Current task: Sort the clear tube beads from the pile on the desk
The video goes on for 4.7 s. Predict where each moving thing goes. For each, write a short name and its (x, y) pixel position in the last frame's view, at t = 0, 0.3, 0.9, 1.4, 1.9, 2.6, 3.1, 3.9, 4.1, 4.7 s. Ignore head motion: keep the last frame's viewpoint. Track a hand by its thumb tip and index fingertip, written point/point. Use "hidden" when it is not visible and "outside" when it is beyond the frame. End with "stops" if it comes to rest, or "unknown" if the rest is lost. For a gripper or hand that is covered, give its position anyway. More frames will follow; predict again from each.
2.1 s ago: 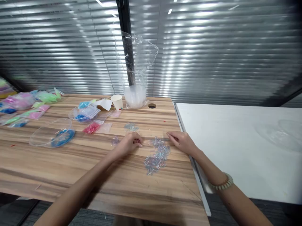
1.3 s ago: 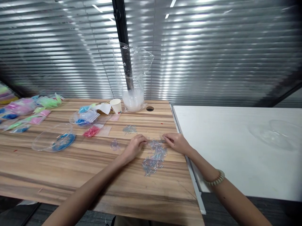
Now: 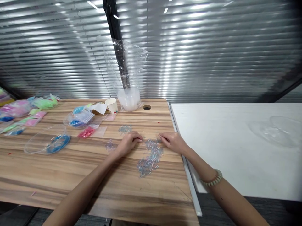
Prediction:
clear bluish tube bead: (143, 141) (144, 143) (143, 133) (145, 128) (126, 111) (131, 122) hidden hidden hidden hidden
left hand: (140, 140)/(142, 141) (140, 142)/(144, 145) (140, 133)/(143, 134) (145, 133)/(146, 131) (125, 114)/(127, 112) (131, 122)/(132, 123) (135, 123)/(136, 125) (155, 133)/(157, 135) (155, 133)/(157, 134) (128, 132)/(129, 133)
right hand: (162, 137)/(159, 139) (161, 137)/(159, 139) (162, 137)/(159, 139) (162, 137)/(159, 139) (163, 135)/(159, 135) (161, 135)/(157, 130) (160, 137)/(155, 132) (162, 135)/(156, 133) (161, 136)/(155, 135) (164, 134)/(160, 134)

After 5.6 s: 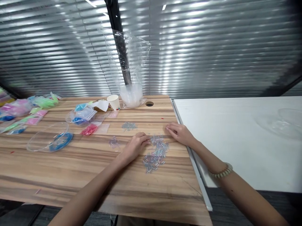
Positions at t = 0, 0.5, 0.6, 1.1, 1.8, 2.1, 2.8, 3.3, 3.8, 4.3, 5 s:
clear purplish tube bead: hidden (150, 141) (149, 141) (132, 141) (122, 139) (122, 144) hidden hidden hidden hidden hidden
left hand: (150, 141)/(151, 142) (150, 142)/(151, 143) (148, 141)/(150, 144) (129, 142)/(132, 143) (121, 138)/(123, 139) (123, 144)/(123, 144) (143, 167)/(146, 158) (139, 158)/(142, 155) (139, 155)/(142, 155) (138, 153)/(141, 154) (139, 157)/(141, 156)

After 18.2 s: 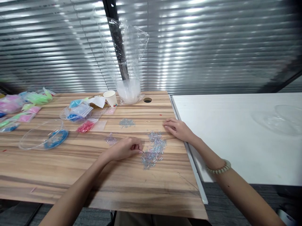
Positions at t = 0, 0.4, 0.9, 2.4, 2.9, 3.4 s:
clear pinkish tube bead: (142, 151) (142, 151) (144, 151) (136, 153) (134, 155) (134, 151)
left hand: (141, 152)/(139, 153) (143, 151)/(140, 153) (143, 150)/(139, 153) (136, 154)/(136, 148) (132, 154)/(137, 153) (133, 151)/(133, 149)

